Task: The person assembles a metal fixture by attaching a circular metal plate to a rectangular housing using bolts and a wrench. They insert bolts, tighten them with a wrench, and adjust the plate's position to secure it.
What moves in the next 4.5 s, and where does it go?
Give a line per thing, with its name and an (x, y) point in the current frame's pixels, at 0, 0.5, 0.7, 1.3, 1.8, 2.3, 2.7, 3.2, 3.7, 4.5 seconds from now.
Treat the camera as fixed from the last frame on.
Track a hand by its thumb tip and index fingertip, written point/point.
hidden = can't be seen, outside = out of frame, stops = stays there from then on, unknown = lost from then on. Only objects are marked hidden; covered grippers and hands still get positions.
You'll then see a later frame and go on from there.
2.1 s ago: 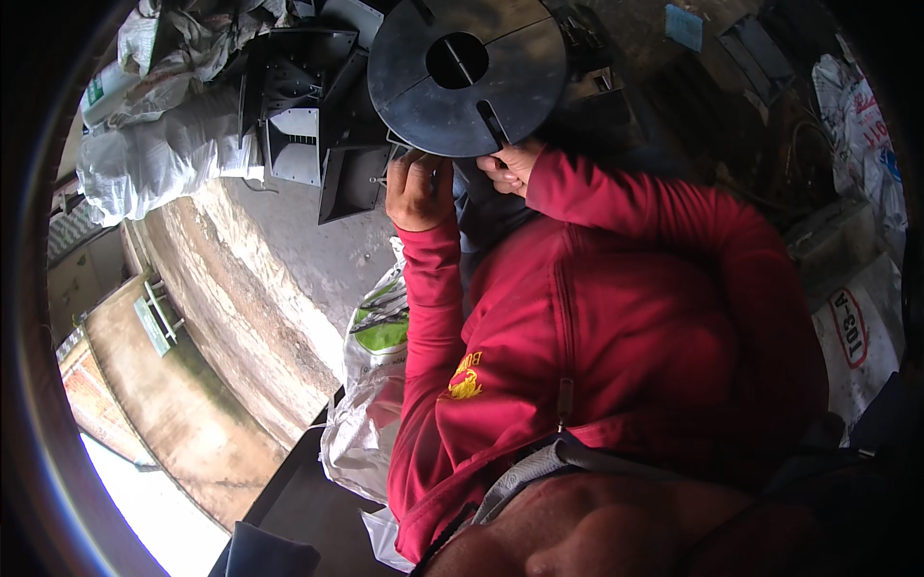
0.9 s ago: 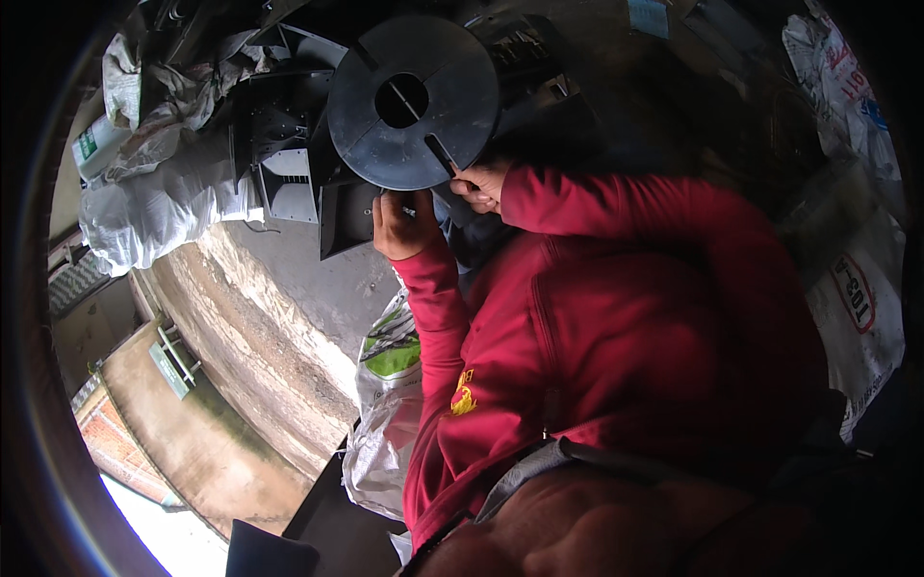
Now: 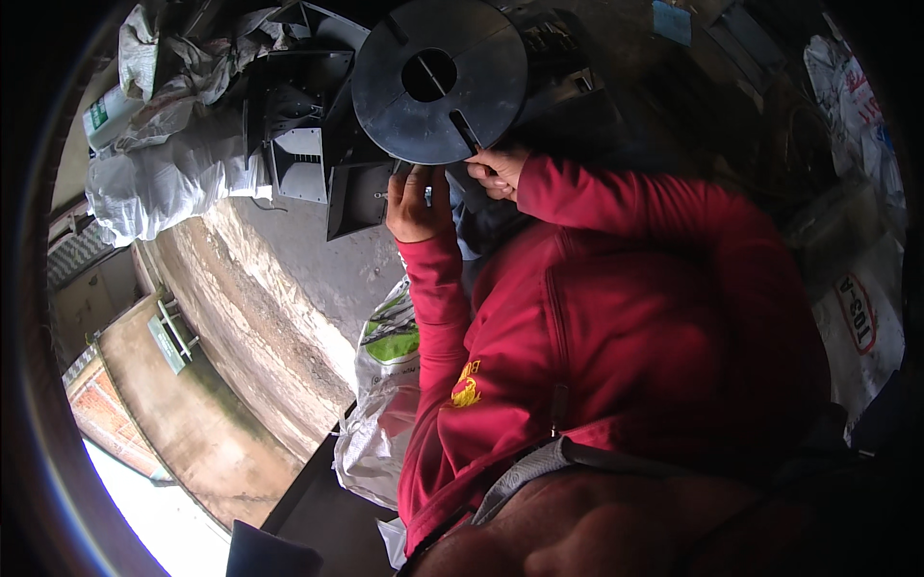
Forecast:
black metal fixture with circular plate: (465, 110) (466, 109) (467, 112) (470, 105) (480, 98) (488, 90) stops
silver combination wrench: (410, 195) (407, 195) (406, 195) (403, 195) (397, 200) (393, 206) stops
right hand: (458, 150)/(475, 172) (453, 146)/(472, 166) (454, 147)/(470, 168) (454, 147)/(464, 162) (459, 149)/(475, 158) (467, 150)/(480, 157) (468, 149)/(486, 156) (466, 141)/(496, 162) (467, 148)/(487, 157) (459, 138)/(487, 161)

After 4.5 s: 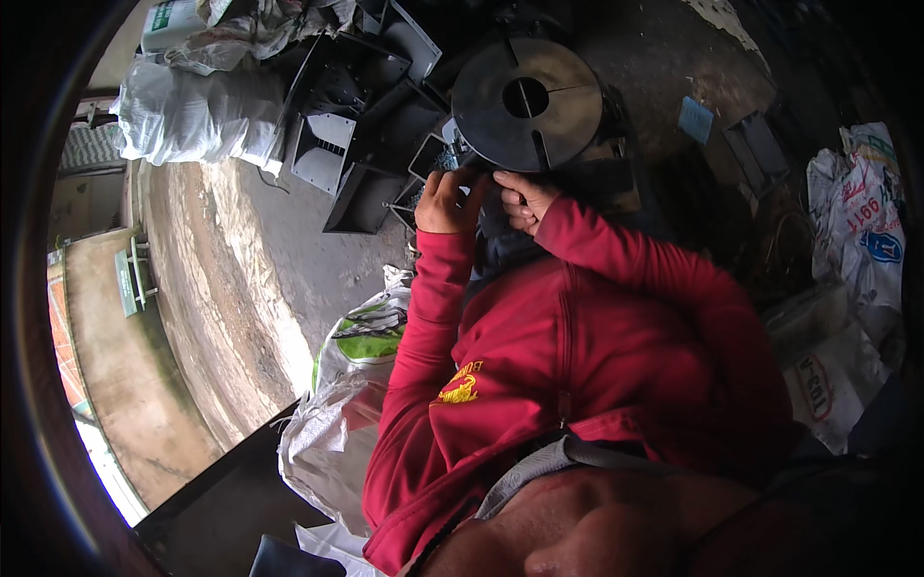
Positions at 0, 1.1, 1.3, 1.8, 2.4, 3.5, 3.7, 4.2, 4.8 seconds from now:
silver combination wrench: (416, 208) (437, 245) (463, 238) (497, 236) (517, 210) (480, 221) (477, 228) (509, 214) (506, 224)
left hand: (481, 184)/(472, 174) (444, 248)/(448, 249) (455, 280)/(463, 236) (492, 229)/(508, 231) (496, 197)/(524, 203) (476, 201)/(488, 215) (477, 209)/(485, 225) (495, 194)/(514, 207) (492, 201)/(508, 214)

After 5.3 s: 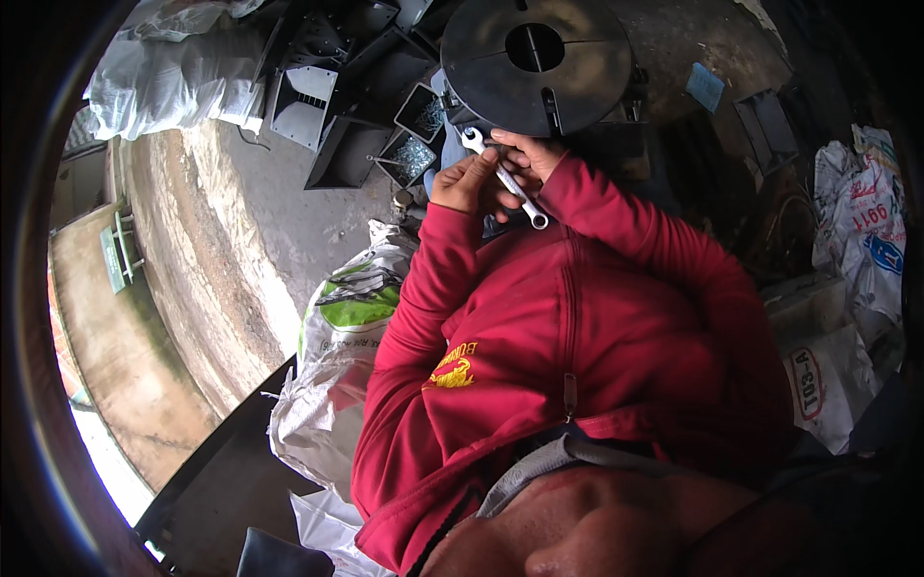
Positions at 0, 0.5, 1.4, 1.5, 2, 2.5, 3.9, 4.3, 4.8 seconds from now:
black metal fixture with circular plate: (546, 101) (546, 102) (541, 88) (539, 98) (533, 100) (527, 99) (534, 99) stops
silver combination wrench: (504, 176) (465, 182) (428, 156) (400, 145) (434, 149) hidden (606, 201) (591, 209) (565, 187)
handful of small bolts and nuts: hidden hidden hidden hidden hidden hidden (651, 192) (617, 211) (622, 211)
left hand: (485, 149)/(508, 163) (473, 153)/(475, 173) (433, 150)/(435, 159) (411, 147)/(415, 149) (435, 132)/(436, 118) (416, 118)/(418, 102) (605, 187)/(644, 171) (601, 191)/(616, 175) (582, 177)/(589, 161)
right hand: (497, 128)/(522, 156) (498, 128)/(530, 154) (497, 129)/(483, 150) (514, 149)/(492, 165) (640, 36)/(608, 43) (609, 52)/(594, 49) (664, 138)/(617, 137) (611, 152)/(591, 171) (602, 171)/(588, 174)

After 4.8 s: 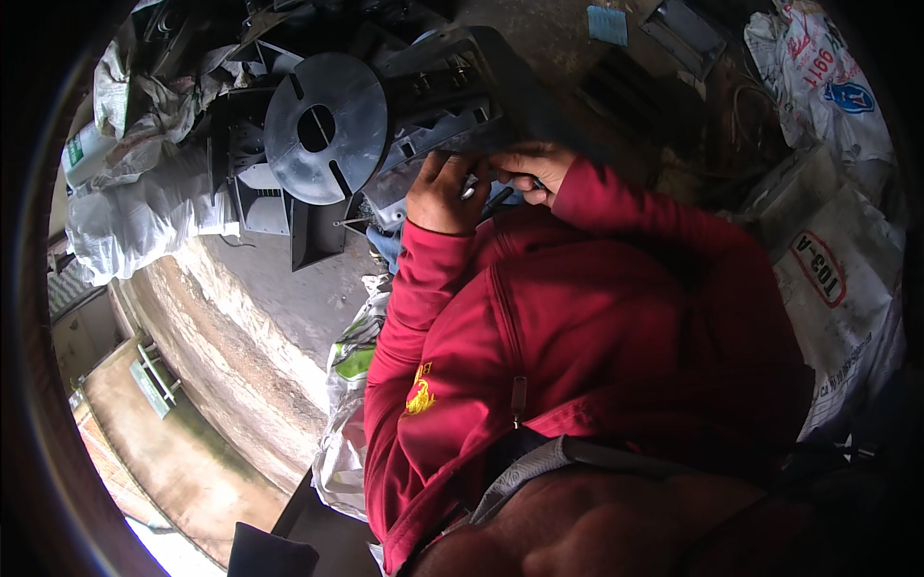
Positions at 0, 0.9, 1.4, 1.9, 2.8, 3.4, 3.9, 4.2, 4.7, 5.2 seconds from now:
silver combination wrench: (469, 188) (442, 216) (464, 166) (439, 164) (455, 149) (407, 217) (446, 137) (447, 140) (449, 137) (449, 130)
small silver bolt: hidden hidden (482, 113) hidden hidden (465, 121) (472, 116) stops
left hand: (482, 171)/(478, 154) (473, 209)/(470, 198) (472, 136)/(466, 120) (469, 138)/(478, 112) (469, 132)/(475, 104) (455, 207)/(464, 200) (440, 175)/(439, 133) (437, 177)/(445, 134) (435, 173)/(451, 128) (436, 167)/(443, 126)
right hand: (497, 157)/(491, 165) (508, 115)/(504, 127) (501, 112)/(516, 126) (502, 121)/(501, 131) (485, 118)/(503, 138) (482, 118)/(476, 130) (492, 115)/(494, 133) (490, 115)/(490, 132) (491, 115)/(490, 132) (490, 113)/(499, 132)

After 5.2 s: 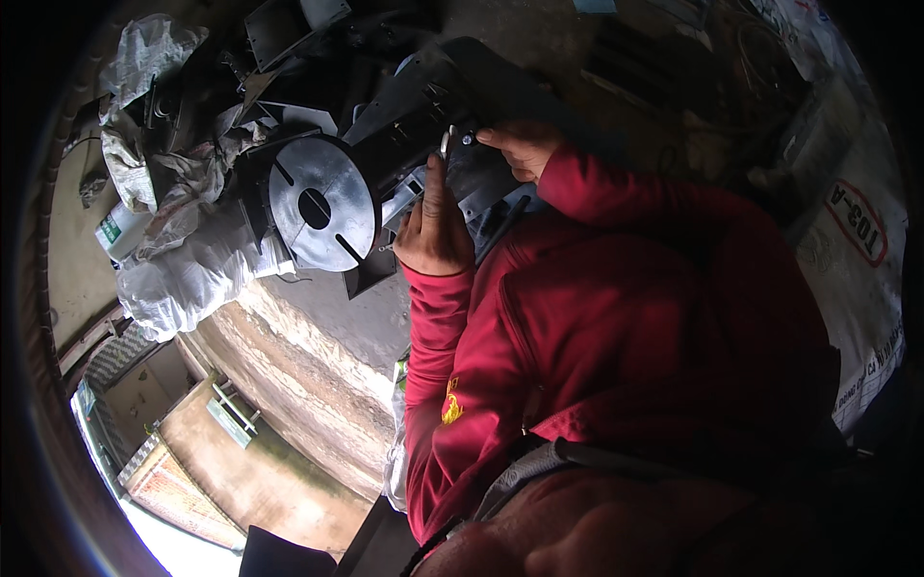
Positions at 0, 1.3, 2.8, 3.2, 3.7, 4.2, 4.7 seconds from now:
black metal fixture with circular plate: (394, 163) (395, 159) (413, 151) (415, 151) (416, 137) (410, 130) (416, 129)
silver combination wrench: (440, 162) (471, 157) (514, 136) (513, 133) (522, 119) (520, 113) (526, 112)
small silver bolt: (466, 140) (471, 137) (484, 128) (489, 123) (495, 117) hidden hidden
left hand: (440, 198)/(431, 161) (475, 151)/(462, 136) (487, 142)/(480, 126) (493, 136)/(478, 127) (504, 130)/(488, 120) (506, 129)/(490, 118) (509, 129)/(496, 115)
right hand: (480, 130)/(495, 146) (487, 130)/(492, 147) (527, 125)/(509, 120) (525, 113)/(511, 116) (525, 102)/(514, 107) (523, 95)/(512, 105) (528, 88)/(511, 97)

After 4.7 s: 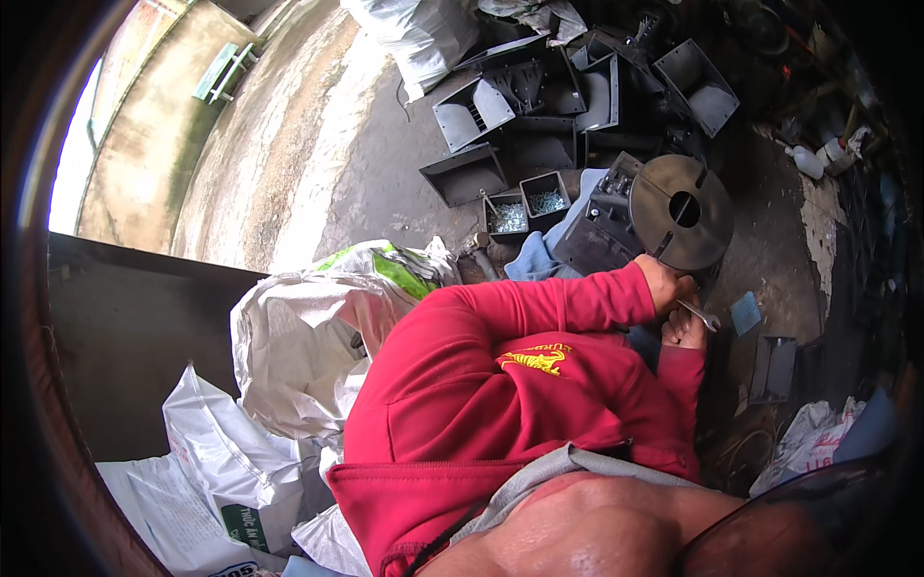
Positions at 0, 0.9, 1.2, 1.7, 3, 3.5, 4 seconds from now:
silver combination wrench: (694, 310) (695, 317) (695, 311) (694, 314) (652, 324) (673, 335) (639, 293)
left hand: (679, 301)/(686, 289) (683, 305)/(689, 291) (680, 300)/(687, 289) (680, 303)/(687, 288) (663, 325)/(656, 340) (681, 326)/(673, 348) (657, 288)/(634, 304)
right hand: (698, 302)/(687, 291) (697, 306)/(687, 297) (697, 302)/(686, 291) (696, 303)/(688, 297) (691, 297)/(683, 317) (697, 309)/(676, 313) (682, 291)/(671, 300)

